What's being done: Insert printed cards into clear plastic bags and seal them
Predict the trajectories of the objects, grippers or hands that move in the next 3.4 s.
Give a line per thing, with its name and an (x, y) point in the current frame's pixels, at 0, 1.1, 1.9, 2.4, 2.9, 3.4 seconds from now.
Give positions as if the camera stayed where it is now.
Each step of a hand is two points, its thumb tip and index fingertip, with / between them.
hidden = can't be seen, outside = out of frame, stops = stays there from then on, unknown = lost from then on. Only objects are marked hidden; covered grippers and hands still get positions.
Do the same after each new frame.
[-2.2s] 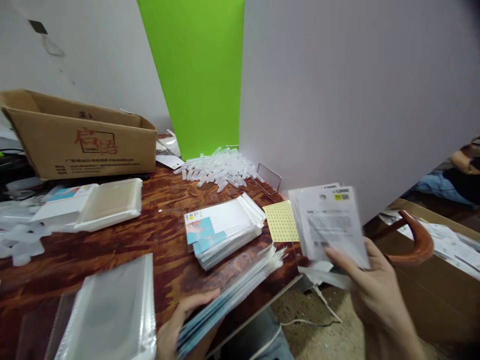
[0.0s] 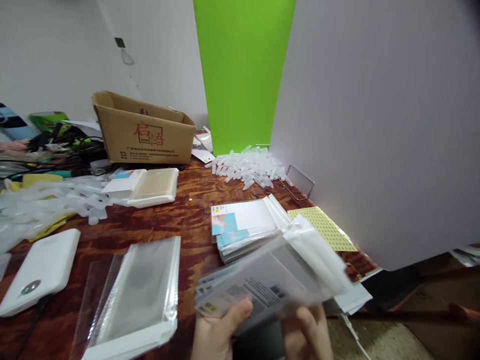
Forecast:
thick stack of cards in clear bags: (269, 278) (258, 260) (264, 265) (260, 259) (256, 258) (235, 269)
left hand: (246, 295)/(249, 282) (245, 282)/(226, 248) (238, 282)/(228, 262) (244, 267)/(237, 258) (242, 273)/(234, 265) (245, 277)/(234, 259)
right hand: (287, 296)/(295, 262) (268, 279)/(290, 240) (287, 293)/(274, 252) (261, 266)/(261, 252) (264, 285)/(271, 244) (220, 325)/(227, 252)

